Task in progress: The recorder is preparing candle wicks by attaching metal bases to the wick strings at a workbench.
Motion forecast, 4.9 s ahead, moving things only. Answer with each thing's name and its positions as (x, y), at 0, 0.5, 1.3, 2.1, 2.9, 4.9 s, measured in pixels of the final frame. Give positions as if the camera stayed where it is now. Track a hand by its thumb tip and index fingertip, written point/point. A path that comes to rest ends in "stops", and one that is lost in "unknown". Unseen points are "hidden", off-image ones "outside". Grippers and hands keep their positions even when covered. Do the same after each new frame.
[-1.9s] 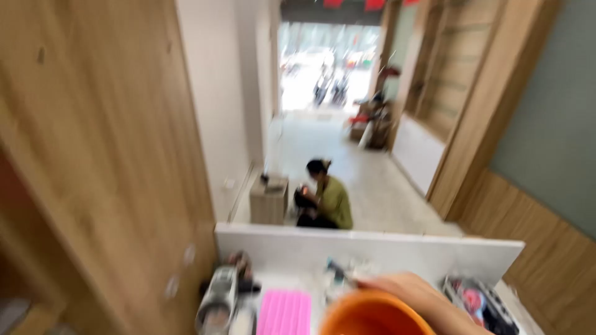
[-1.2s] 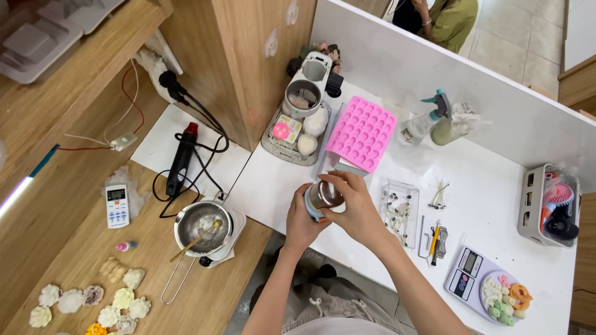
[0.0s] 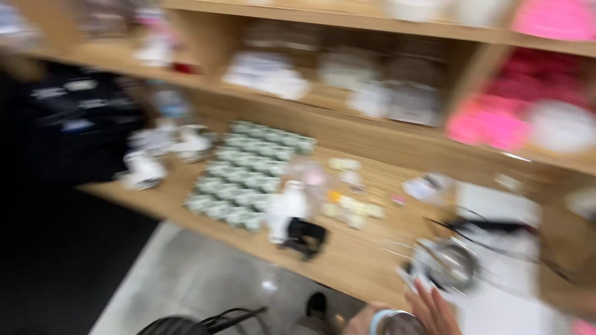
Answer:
light blue thermos bottle: (381, 325) (240, 278) (170, 204) (166, 203) (241, 216) hidden
steel thermos cap with orange lining: (400, 326) (253, 266) (152, 185) (145, 186) (224, 223) hidden
left hand: (392, 325)/(387, 307) (255, 287)/(246, 244) (190, 210)/(167, 181) (189, 206)/(160, 182) (249, 237)/(233, 197) unknown

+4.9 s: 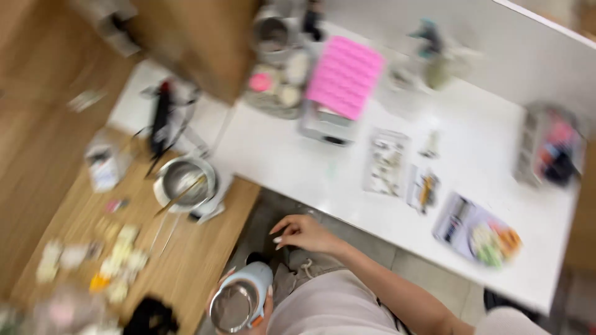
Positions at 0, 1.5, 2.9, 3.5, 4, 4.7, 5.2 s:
right hand: (280, 239)/(275, 233) outside outside unknown

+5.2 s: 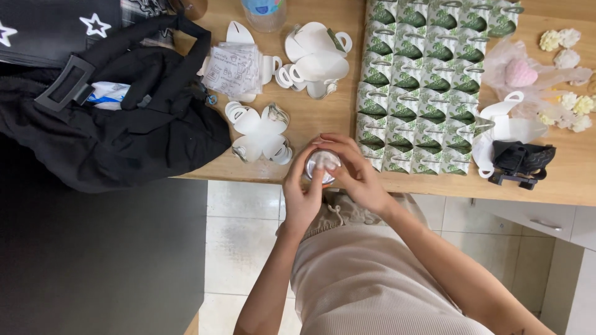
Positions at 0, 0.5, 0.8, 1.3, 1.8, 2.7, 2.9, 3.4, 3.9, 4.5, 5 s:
light blue thermos bottle: (319, 170) (320, 177) (322, 174) (326, 170) hidden hidden hidden (326, 169) (334, 172) (322, 155) (242, 65)
steel thermos cap with orange lining: (323, 166) (321, 171) (324, 169) (329, 165) hidden hidden hidden (331, 163) (341, 168) (327, 142) (212, 51)
left hand: (326, 167)/(319, 143) (290, 154)/(315, 149) (306, 153)/(311, 138) (306, 154)/(323, 147) (329, 143)/(290, 133) (325, 157)/(293, 144) (326, 158)/(308, 152) (300, 158)/(327, 146) (322, 158)/(332, 147) (346, 161)/(294, 120) (265, 72)/(220, 43)
right hand: (330, 168)/(321, 146) (338, 139)/(331, 143) (275, 148)/(277, 115) (293, 87)/(300, 84) (286, 136)/(285, 102) (283, 143)/(292, 103) (296, 123)/(298, 97) (362, 121)/(355, 108) (329, 89)/(322, 74) (393, 126)/(384, 131) (414, 157)/(410, 153)

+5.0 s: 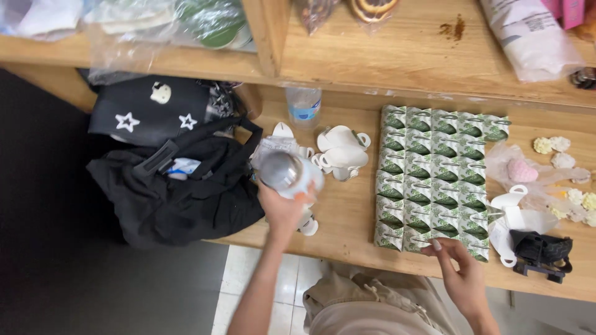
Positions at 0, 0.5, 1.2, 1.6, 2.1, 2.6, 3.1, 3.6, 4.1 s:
left hand: (315, 183)/(284, 165) (272, 100)/(260, 92) (285, 109)/(252, 98) (262, 130)/(250, 120) (584, 296)/outside unknown
right hand: (436, 247)/(431, 244) (446, 244)/(440, 241) (430, 238)/(425, 234) (430, 236)/(425, 225) (575, 284)/(569, 274) outside outside outside outside

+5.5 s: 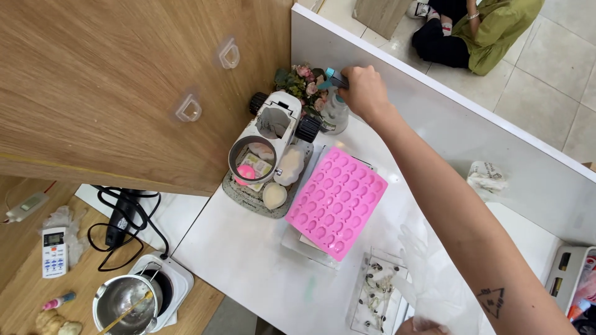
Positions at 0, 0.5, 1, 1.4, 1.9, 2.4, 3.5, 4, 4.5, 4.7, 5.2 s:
clear spray bottle with teal nozzle: (334, 105) (341, 129) stops
clear plastic glove: hidden (445, 268) (444, 299) (420, 311) (437, 318) (431, 317) (476, 318) outside outside outside outside
clear plastic glove: hidden (445, 268) (436, 297) (416, 308) (424, 310) (415, 305) (410, 314) outside outside (405, 326) outside
right hand: (341, 92)/(344, 80) (477, 201)/(489, 176) outside outside outside outside outside/(464, 319) (435, 330)/(477, 311) outside/(528, 328) outside/(499, 314) outside/(515, 313)

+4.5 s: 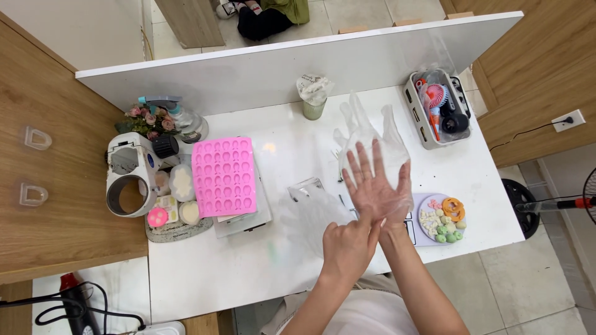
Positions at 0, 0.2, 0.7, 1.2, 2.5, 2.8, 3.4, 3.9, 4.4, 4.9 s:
clear plastic glove: (375, 163) (366, 165) (370, 176) (414, 191) (416, 216) (409, 198) (365, 263) (352, 297) (352, 295) (348, 286)
clear plastic glove: (317, 216) (316, 204) (315, 218) (322, 249) (322, 192) (328, 185) (295, 193) (282, 225) (266, 236) (262, 229)
left hand: (376, 224)/(369, 218) (371, 229)/(381, 216) (368, 247)/(378, 236) (298, 214)/(307, 212) (249, 221)/(257, 220) (258, 224)/(274, 200) (286, 242)/(277, 199) (253, 220)/(256, 201) (252, 238)/(259, 213) (237, 244)/(244, 217)
right hand: (408, 162)/(373, 139) (389, 165)/(361, 147) (406, 157)/(365, 138) (396, 139)/(380, 138) (381, 176)/(384, 171) (371, 166)/(374, 149) (313, 236)/(313, 229) (292, 300)/(288, 289) (292, 295)/(289, 281) (285, 292)/(287, 280)

